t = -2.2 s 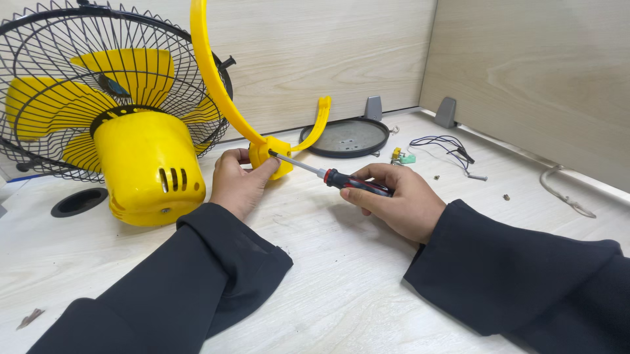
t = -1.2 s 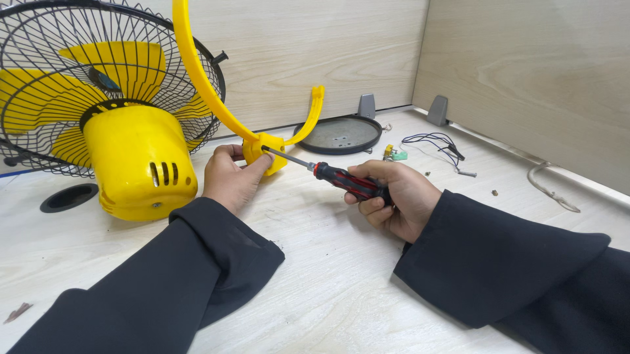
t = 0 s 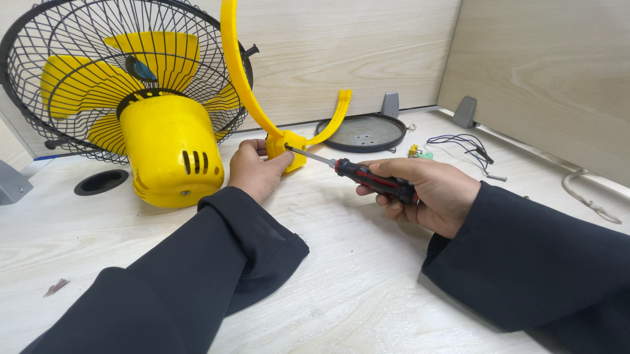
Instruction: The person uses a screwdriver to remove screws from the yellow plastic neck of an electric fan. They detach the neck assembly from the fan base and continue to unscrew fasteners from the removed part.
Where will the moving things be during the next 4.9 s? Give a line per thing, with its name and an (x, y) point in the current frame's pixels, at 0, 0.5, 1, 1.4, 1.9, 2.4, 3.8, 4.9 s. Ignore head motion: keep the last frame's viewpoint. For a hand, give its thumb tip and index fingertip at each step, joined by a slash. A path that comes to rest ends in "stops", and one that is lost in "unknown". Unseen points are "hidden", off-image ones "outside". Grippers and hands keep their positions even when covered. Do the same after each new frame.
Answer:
left hand: (290, 154)/(266, 147) (291, 154)/(266, 147) (291, 152)/(267, 145) (291, 154)/(267, 148) (292, 157)/(267, 149) (290, 155)/(264, 147) (295, 162)/(266, 148) (295, 157)/(279, 140)
right hand: (379, 166)/(364, 180) (389, 157)/(371, 172) (391, 159)/(372, 177) (387, 155)/(370, 173) (415, 147)/(374, 170) (385, 175)/(372, 161) (383, 163)/(373, 191) (371, 176)/(353, 179)

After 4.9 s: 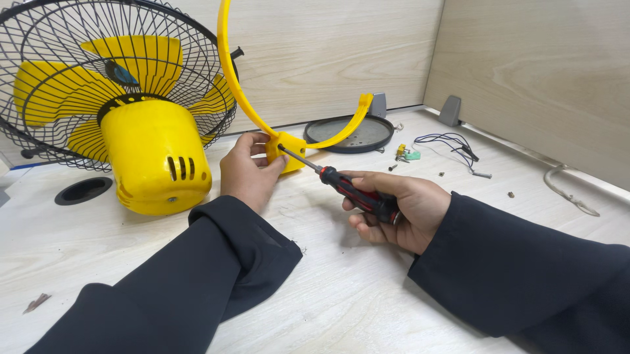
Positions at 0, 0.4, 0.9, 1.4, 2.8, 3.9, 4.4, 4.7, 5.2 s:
red and black screwdriver: (340, 182) (341, 185) (337, 183) (344, 184) (343, 169) (345, 166) (345, 177) (342, 182) (345, 186)
left hand: (285, 159)/(269, 142) (286, 161)/(274, 146) (282, 160)/(271, 144) (286, 162)/(273, 146) (282, 160)/(246, 134) (280, 158)/(252, 141) (286, 157)/(271, 149) stops
right hand: (361, 178)/(343, 180) (354, 176)/(345, 189) (359, 173)/(342, 189) (363, 174)/(363, 199) (387, 161)/(366, 165) (353, 186)/(365, 160) (377, 172)/(352, 194) (349, 210)/(345, 181) (377, 179)/(358, 199)

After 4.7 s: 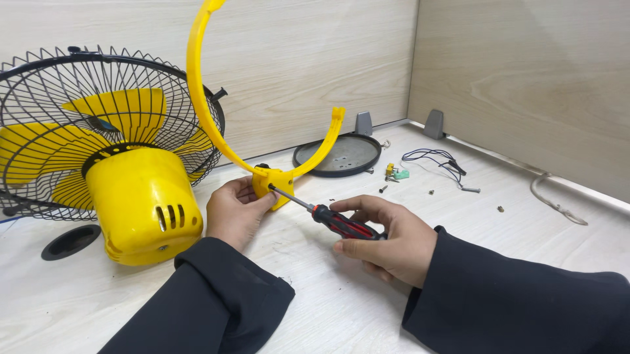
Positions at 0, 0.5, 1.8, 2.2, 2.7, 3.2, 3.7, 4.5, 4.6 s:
red and black screwdriver: (331, 219) (334, 222) (334, 214) (334, 217) (337, 208) (334, 211) (335, 198) (317, 207) (319, 210)
right hand: (339, 249)/(333, 216) (365, 213)/(347, 234) (343, 234)/(344, 199) (355, 204)/(337, 222) (368, 183)/(348, 204) (351, 201)/(336, 204) (376, 181)/(366, 192) (337, 236)/(314, 207) (323, 231)/(313, 197)

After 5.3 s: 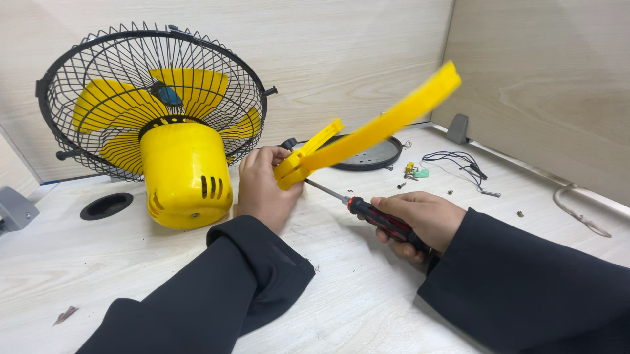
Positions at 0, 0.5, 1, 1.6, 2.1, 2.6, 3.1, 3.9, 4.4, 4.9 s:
yellow curved plastic fan neck bracket: (293, 167) (298, 174) (306, 179) (307, 180) (308, 183) (301, 179) (309, 186) (319, 187) (318, 161) (303, 152)
red and black screwdriver: (364, 209) (360, 220) (367, 212) (368, 215) (367, 216) (368, 217) (361, 221) (362, 226) (379, 215) (397, 187)
left hand: (301, 180)/(286, 158) (293, 192)/(293, 158) (300, 199)/(305, 167) (304, 202)/(307, 167) (309, 206)/(311, 171) (315, 189)/(273, 152) (325, 200)/(277, 157) (336, 207)/(316, 165) (336, 176)/(313, 135) (327, 165)/(290, 128)
right hand: (373, 199)/(375, 226) (365, 219)/(371, 231) (367, 217)/(381, 227) (369, 223)/(384, 226) (365, 227)/(379, 223) (369, 229)/(383, 225) (362, 235)/(380, 228) (364, 239)/(383, 236) (383, 229)/(390, 220) (398, 196)/(399, 201)

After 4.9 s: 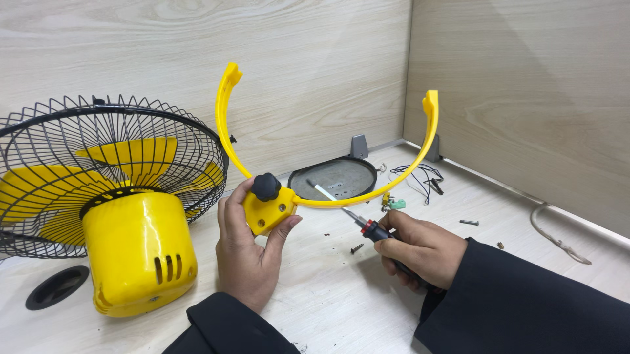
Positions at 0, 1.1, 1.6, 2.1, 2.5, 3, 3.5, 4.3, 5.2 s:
yellow curved plastic fan neck bracket: (270, 207) (314, 203) (322, 207) (295, 195) (292, 194) (292, 205) (313, 211) (306, 198) (276, 187)
red and black screwdriver: (371, 229) (343, 189) (355, 188) (358, 185) (358, 182) (362, 199) (363, 211) (360, 204) (344, 232)
left hand: (296, 218)/(253, 183) (300, 205)/(319, 201) (304, 206)/(315, 202) (253, 194)/(300, 188) (264, 190)/(280, 175) (311, 214)/(260, 183) (331, 230)/(295, 186) (313, 212)/(285, 180) (248, 190)/(280, 194)
right hand: (373, 240)/(375, 242) (319, 210)/(318, 183) (334, 204)/(325, 191) (339, 203)/(331, 190) (360, 192)/(344, 192) (358, 205)/(352, 217) (361, 210)/(358, 226) (356, 213)/(347, 211) (345, 257)/(337, 224)

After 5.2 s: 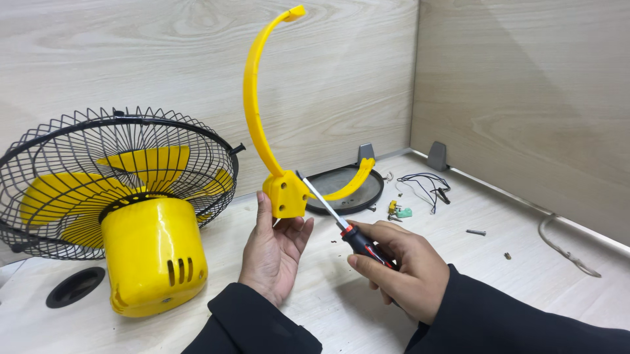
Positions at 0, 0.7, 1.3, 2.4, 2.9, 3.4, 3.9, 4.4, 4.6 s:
yellow curved plastic fan neck bracket: (285, 193) (288, 202) (289, 202) (289, 204) (287, 205) (278, 209) (269, 212) stops
red and black screwdriver: (352, 237) (344, 243) (345, 244) (346, 247) (346, 246) (346, 240) (354, 241) (339, 244) (342, 246)
left hand: (258, 195)/(289, 199) (261, 203)/(288, 207) (263, 201)/(288, 205) (265, 203)/(288, 208) (263, 203)/(288, 208) (253, 206)/(273, 207) (243, 208)/(269, 208) (235, 209)/(271, 211) (237, 215)/(262, 211)

